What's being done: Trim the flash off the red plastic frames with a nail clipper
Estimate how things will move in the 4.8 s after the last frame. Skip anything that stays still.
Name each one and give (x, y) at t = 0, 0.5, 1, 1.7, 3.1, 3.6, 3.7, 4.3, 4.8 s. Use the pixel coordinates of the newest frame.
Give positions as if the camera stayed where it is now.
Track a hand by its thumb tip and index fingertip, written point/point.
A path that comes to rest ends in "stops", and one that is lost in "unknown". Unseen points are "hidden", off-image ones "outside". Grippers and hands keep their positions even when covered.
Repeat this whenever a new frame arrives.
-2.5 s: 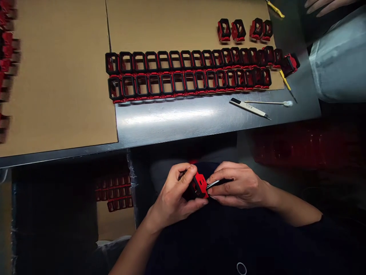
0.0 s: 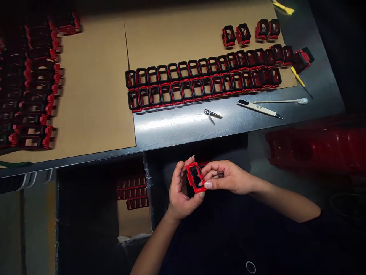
red and black plastic frame: (196, 177) (197, 178) (198, 176) (176, 192) hidden hidden hidden hidden hidden
red and black plastic frame: (305, 57) (305, 57) (305, 57) (305, 57) (305, 57) (301, 56) (301, 55) (223, 146) (204, 157)
red and black plastic frame: (299, 62) (299, 62) (299, 62) (299, 62) (299, 62) (291, 60) (291, 59) (213, 142) (193, 172)
left hand: (205, 193)/(182, 163) (202, 188)/(182, 162) (203, 186)/(179, 161) (179, 196)/(177, 194) unknown
right hand: (204, 187)/(199, 179) (204, 181)/(197, 179) (204, 181)/(195, 175) (179, 193)/(172, 190) (302, 83)/(304, 73) (294, 66)/(302, 54) (288, 67)/(300, 52) (216, 148)/(218, 141) (206, 163)/(207, 162)

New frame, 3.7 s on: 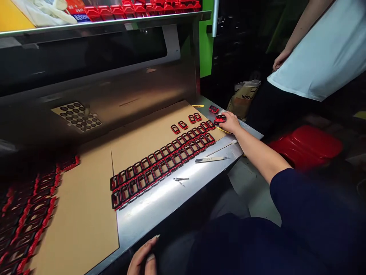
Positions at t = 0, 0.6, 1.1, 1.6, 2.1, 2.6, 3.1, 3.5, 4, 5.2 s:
red and black plastic frame: (221, 118) (196, 206) (185, 225) (181, 238) (185, 241) (193, 244) (190, 246) (190, 247) (188, 238) (184, 247)
red and black plastic frame: (218, 121) (188, 205) (182, 250) (172, 252) (170, 262) (186, 262) (182, 268) (185, 268) (183, 274) (178, 264)
right hand: (220, 124)/(221, 116) (194, 208)/(195, 201) (193, 230)/(195, 228) (184, 243)/(196, 234) (182, 227)/(194, 232) (173, 229)/(190, 232) (193, 229)/(195, 243) (191, 246)/(193, 248) (193, 247)/(193, 248) (195, 235)/(190, 237)

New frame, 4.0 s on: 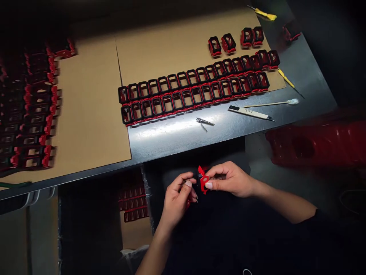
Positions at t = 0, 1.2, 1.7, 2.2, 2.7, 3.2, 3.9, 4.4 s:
metal nail clipper: (204, 122) (204, 122) (204, 122) (204, 122) (204, 122) (204, 122) (206, 119) (216, 188)
red and black plastic frame: (203, 180) (196, 184) (199, 185) (206, 193) (204, 184) (205, 183) (202, 187) (202, 190)
red and black plastic frame: (188, 199) (187, 193) (190, 194) (195, 199) (194, 192) (195, 191) (191, 194) (191, 195)
left hand: (192, 180)/(194, 175) (199, 191)/(182, 166) (198, 192)/(185, 167) (209, 200)/(198, 179) (209, 192)/(199, 170) (206, 192)/(200, 171) (204, 195)/(196, 174) (206, 198)/(196, 173)
right hand: (204, 186)/(200, 185) (207, 177)/(199, 176) (201, 184)/(196, 182) (211, 188)/(207, 191) (211, 180)/(199, 182) (202, 180)/(206, 181) (204, 128)/(208, 117) (220, 201)/(217, 201)

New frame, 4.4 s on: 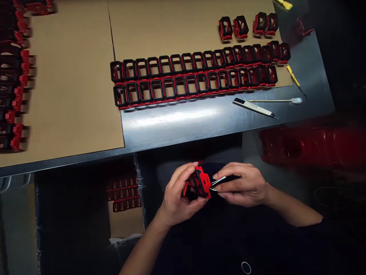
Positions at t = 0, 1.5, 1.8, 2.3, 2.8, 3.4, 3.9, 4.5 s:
metal nail clipper: (218, 182) (213, 188) (214, 116) (213, 111) stops
red and black plastic frame: (202, 183) (196, 183) (182, 187) (187, 191) (190, 192) (188, 186) (189, 182) (192, 179)
red and black plastic frame: (190, 188) (186, 191) (176, 194) (178, 199) (179, 199) (181, 193) (182, 188) (178, 185)
left hand: (204, 191)/(198, 166) (203, 192)/(191, 165) (195, 201)/(174, 173) (197, 197)/(174, 183) (199, 197)/(180, 182) (200, 201)/(179, 170) (201, 193)/(178, 169) (182, 187)/(181, 167)
right hand: (221, 194)/(218, 194) (216, 196)/(212, 195) (214, 123)/(216, 114) (198, 190)/(188, 187) (189, 185)/(192, 192) (200, 187)/(190, 188) (197, 199)/(191, 180) (201, 186)/(195, 174)

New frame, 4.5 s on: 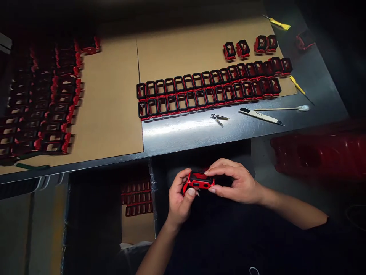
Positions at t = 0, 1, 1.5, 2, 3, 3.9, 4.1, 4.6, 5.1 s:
red and black plastic frame: (201, 181) (119, 207) (126, 216) (106, 223) hidden hidden hidden hidden hidden
red and black plastic frame: (188, 186) hidden hidden (130, 216) (200, 165) (199, 167) stops
left hand: (192, 188)/(191, 171) (124, 209)/(120, 208) (126, 216)/(122, 219) (130, 195)/(135, 190) (136, 183)/(129, 182) (137, 179)/(131, 178) (137, 179)/(131, 178) (137, 175)/(130, 173) (130, 202)/(125, 207)
right hand: (210, 188)/(204, 176) (196, 172)/(190, 164) (198, 172)/(197, 167) (191, 183)/(187, 178) (197, 173)/(200, 169) (196, 175)/(200, 171) stops

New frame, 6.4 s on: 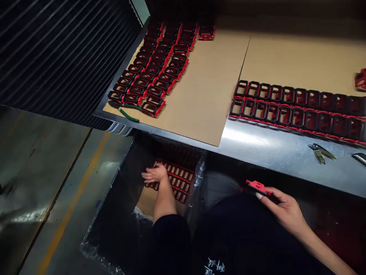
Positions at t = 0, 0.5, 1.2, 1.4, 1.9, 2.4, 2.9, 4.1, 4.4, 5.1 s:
red and black plastic frame: (259, 188) (253, 187) (292, 203) (292, 205) (290, 211) (286, 205) (289, 211) (291, 210) (292, 212) (302, 220)
right hand: (256, 195)/(253, 191) (252, 195)/(249, 191) (295, 220)/(284, 214) (298, 224)/(291, 219) (322, 223)/(289, 207) (300, 222)/(289, 212) (296, 223)/(289, 218) (308, 214)/(296, 206) (307, 217)/(292, 206) (315, 226)/(292, 214)

